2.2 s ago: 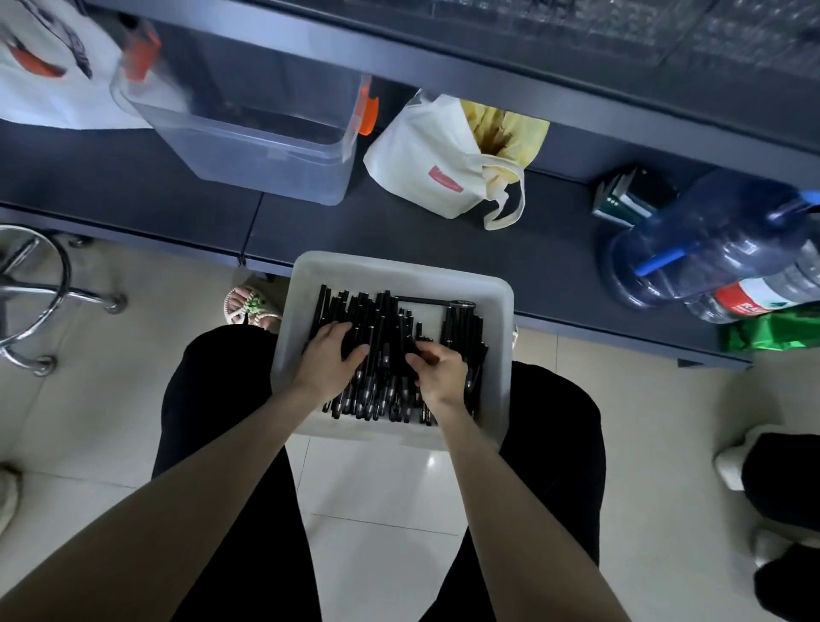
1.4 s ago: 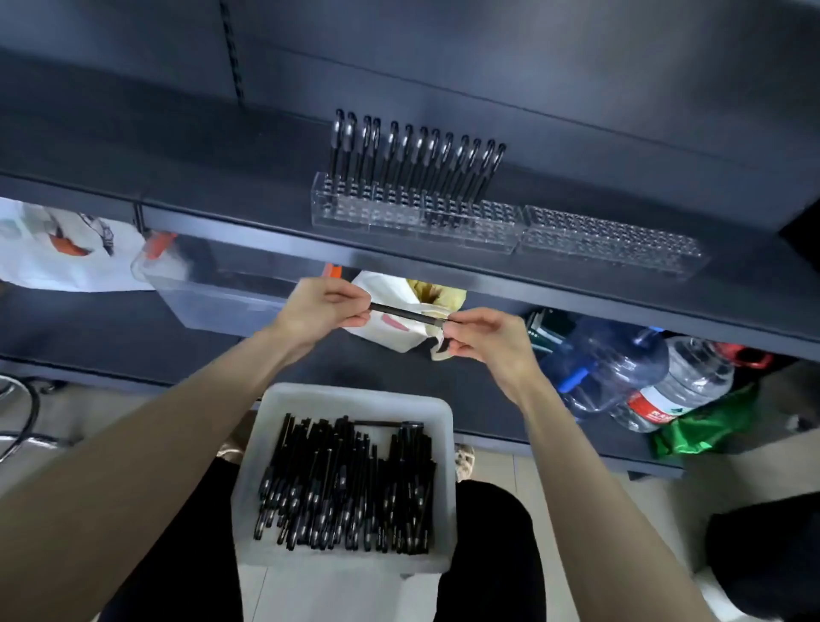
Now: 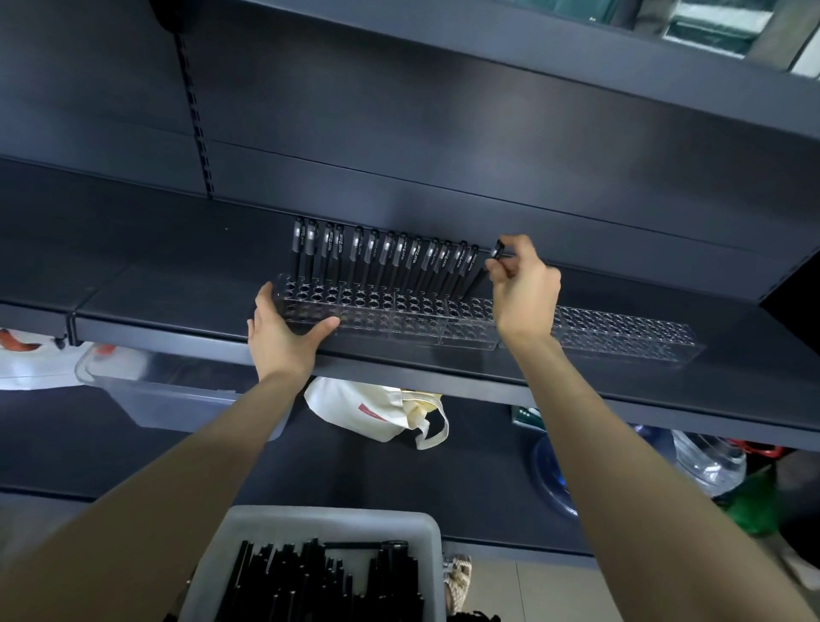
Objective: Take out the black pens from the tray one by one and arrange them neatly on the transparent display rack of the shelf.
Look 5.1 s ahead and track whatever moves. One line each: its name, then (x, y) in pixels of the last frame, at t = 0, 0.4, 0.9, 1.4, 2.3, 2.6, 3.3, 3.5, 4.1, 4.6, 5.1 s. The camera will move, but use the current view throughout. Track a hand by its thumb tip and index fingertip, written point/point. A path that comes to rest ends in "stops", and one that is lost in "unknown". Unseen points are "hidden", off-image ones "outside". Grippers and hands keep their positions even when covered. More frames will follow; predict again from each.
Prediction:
black pen: hidden hidden hidden hidden hidden hidden (394, 444) (443, 391) (525, 277) (495, 274) (493, 275)
left hand: (335, 313)/(268, 280) (334, 315)/(270, 281) (323, 338)/(250, 298) (299, 494)/(285, 439) outside/(261, 596) outside/(261, 594) (355, 454)/(351, 443) (391, 424)/(390, 408) (361, 323)/(272, 279) (346, 318)/(263, 290) (336, 330)/(255, 294)
right hand: (498, 256)/(502, 238) (494, 262)/(491, 241) (492, 280)/(496, 248) (401, 462)/(405, 432) outside/(339, 621) outside (431, 450)/(443, 443) (473, 378)/(494, 374) (551, 264)/(566, 241) (510, 266)/(512, 241) (509, 277)/(510, 245)

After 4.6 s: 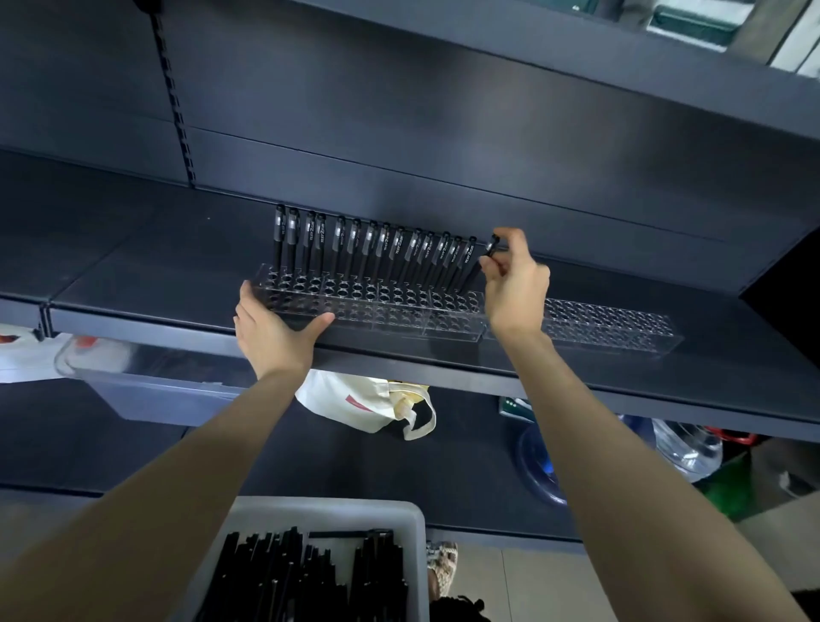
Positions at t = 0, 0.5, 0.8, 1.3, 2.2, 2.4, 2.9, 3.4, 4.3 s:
black pen: hidden hidden hidden hidden (328, 560) (324, 545) (437, 378) (513, 263) (490, 269)
left hand: (329, 309)/(244, 281) (319, 321)/(236, 285) (301, 401)/(255, 353) (259, 588)/(251, 531) (254, 600)/(246, 567) (284, 533)/(280, 502) (363, 400)/(363, 392) (335, 314)/(238, 269) (320, 320)/(237, 273)
right hand: (493, 258)/(495, 232) (491, 268)/(493, 236) (444, 345)/(450, 312) (335, 576)/(347, 535) (331, 590)/(324, 586) (349, 563)/(341, 548) (456, 368)/(489, 354) (532, 244)/(553, 229) (506, 265)/(512, 229)

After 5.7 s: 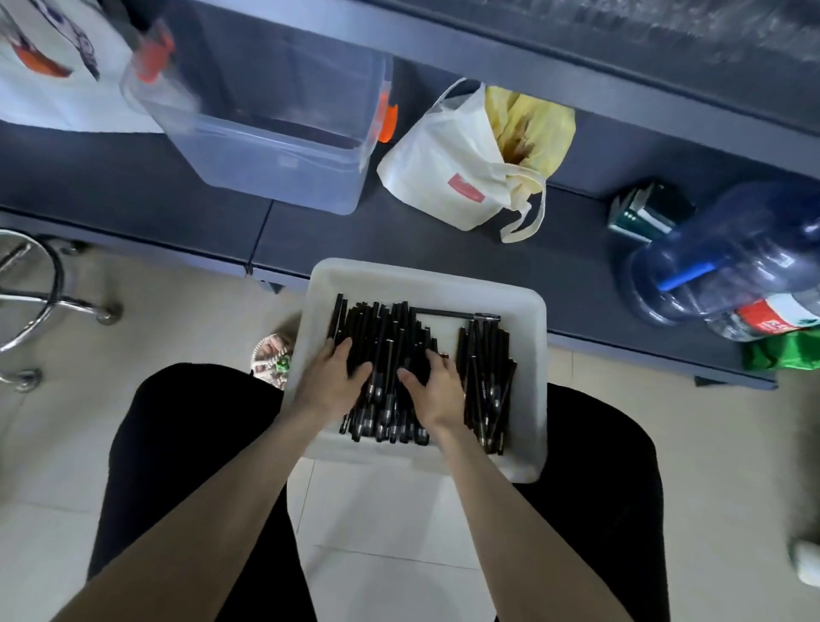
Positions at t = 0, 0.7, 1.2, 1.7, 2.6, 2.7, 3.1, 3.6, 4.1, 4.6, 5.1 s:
black pen: hidden (430, 340) (496, 138) outside outside outside outside stops
black pen: hidden hidden hidden hidden hidden hidden hidden hidden hidden (411, 316) (508, 26)
left hand: (368, 357)/(346, 329) (381, 327)/(369, 299) (423, 176)/(438, 174) outside outside outside (397, 78)/(375, 0) (383, 354)/(374, 306) (386, 380)/(373, 345) (392, 316)/(394, 279) (437, 97)/(441, 74)
right hand: (402, 366)/(429, 348) (433, 344)/(429, 337) (544, 113)/(578, 78) outside outside outside outside (442, 347)/(448, 319) (421, 361)/(433, 348) (441, 332)/(434, 324) outside

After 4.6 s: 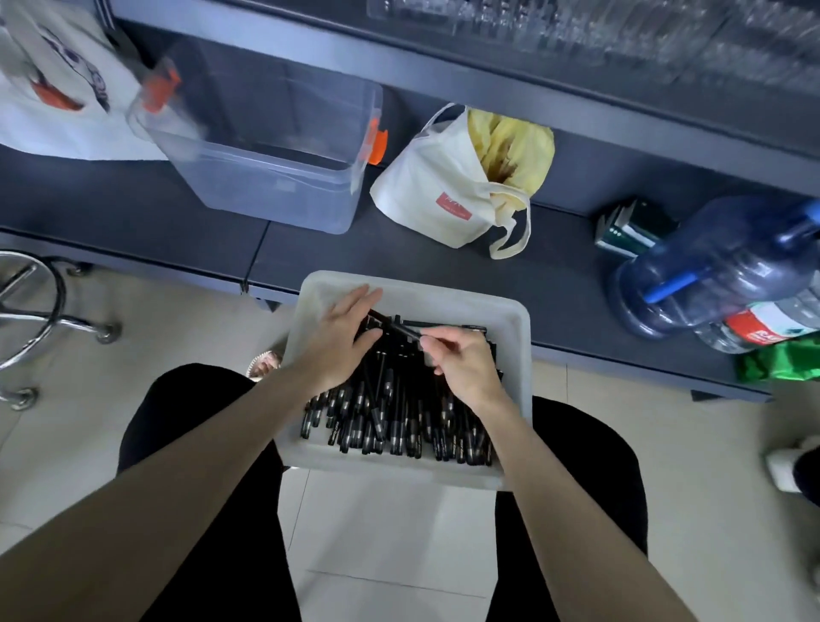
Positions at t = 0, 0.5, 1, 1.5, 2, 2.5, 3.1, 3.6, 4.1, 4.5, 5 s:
black pen: (397, 326) (467, 53) outside outside outside outside hidden hidden hidden hidden hidden
black pen: hidden hidden hidden hidden hidden hidden hidden hidden (407, 289) (479, 65) outside
left hand: (376, 324)/(379, 289) (406, 115)/(409, 95) (415, 1)/outside outside (397, 7)/outside (379, 221)/(370, 167) (375, 393)/(362, 344) (375, 395)/(368, 346) (399, 276)/(395, 265) (415, 128)/(413, 123) outside
right hand: (425, 339)/(418, 332) outside outside outside outside (465, 176)/(469, 139) (411, 387)/(435, 359) (404, 392)/(414, 389) (432, 313)/(422, 297) (505, 43)/(542, 5) outside

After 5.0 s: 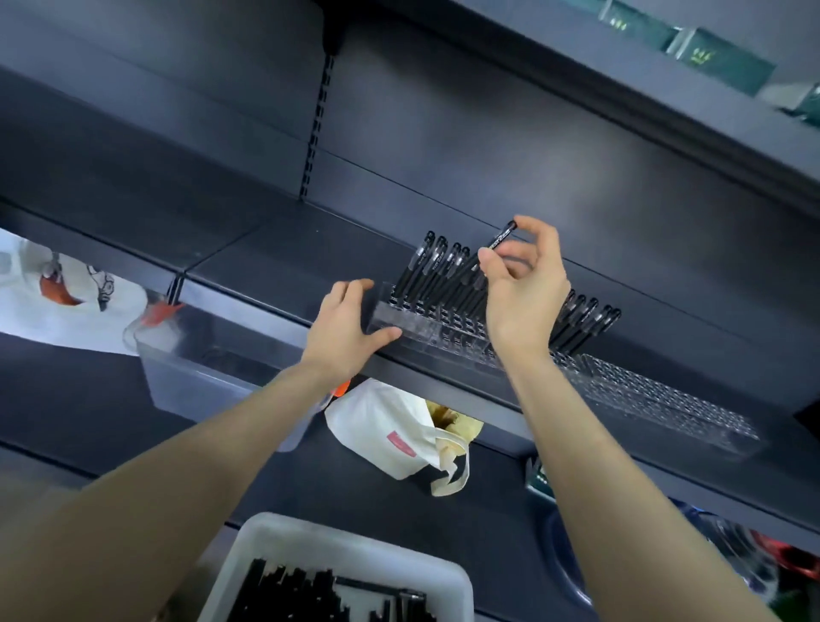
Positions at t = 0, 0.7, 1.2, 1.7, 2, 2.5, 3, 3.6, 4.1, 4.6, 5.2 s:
black pen: (477, 260) (449, 274) (442, 274) (440, 280) (441, 278) hidden hidden hidden hidden hidden hidden
black pen: hidden hidden hidden hidden hidden hidden hidden (349, 599) (439, 411) (499, 266) (458, 282)
left hand: (398, 325)/(369, 279) (400, 320)/(384, 268) (400, 322)/(383, 270) (400, 325)/(383, 269) (377, 358)/(360, 306) (303, 602)/(301, 546) outside (336, 579)/(333, 545) (378, 422)/(376, 418) (411, 330)/(378, 274) (398, 325)/(379, 275)
right hand: (484, 248)/(511, 219) (454, 261)/(467, 235) (452, 263)/(460, 235) (452, 276)/(455, 245) (453, 318)/(462, 281) (379, 596)/(383, 558) outside (358, 617)/(349, 598) (467, 416)/(486, 398) (508, 246)/(530, 229) (473, 262)/(474, 247)

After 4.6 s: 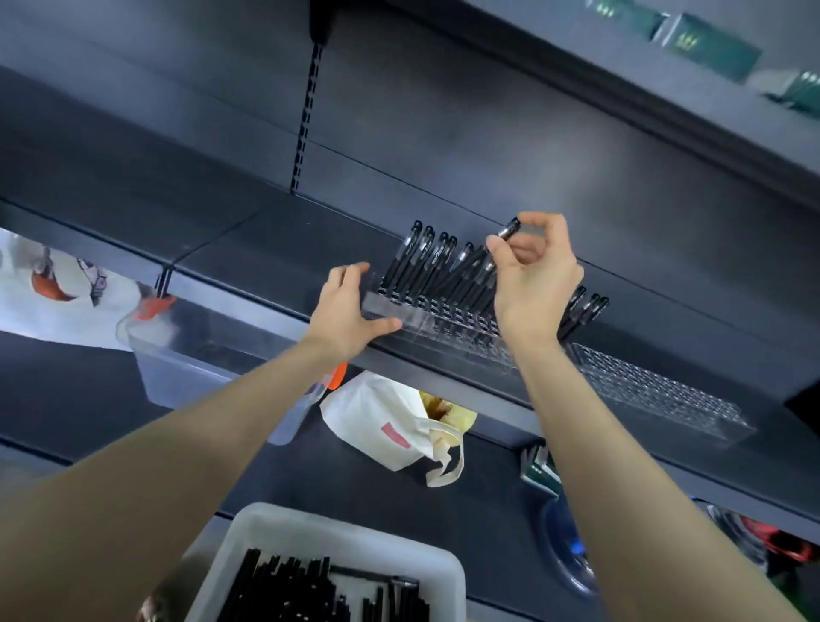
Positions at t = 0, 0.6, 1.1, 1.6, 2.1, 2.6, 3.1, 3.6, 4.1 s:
black pen: (484, 254) (445, 271) (438, 270) (441, 274) hidden hidden hidden hidden hidden
black pen: hidden hidden hidden hidden hidden hidden (342, 603) (448, 383) (488, 258)
left hand: (400, 320)/(367, 265) (387, 315)/(369, 266) (388, 316)/(368, 267) (357, 394)/(351, 355) outside/(291, 574) outside/(276, 621) (317, 572)/(320, 524) (406, 413)/(410, 412) (399, 318)/(369, 263)
right hand: (494, 233)/(515, 217) (460, 250)/(461, 235) (456, 257)/(452, 245) (437, 348)/(445, 323) outside/(361, 599) outside (363, 619)/(352, 596) (469, 367)/(505, 354) (493, 240)/(517, 225)

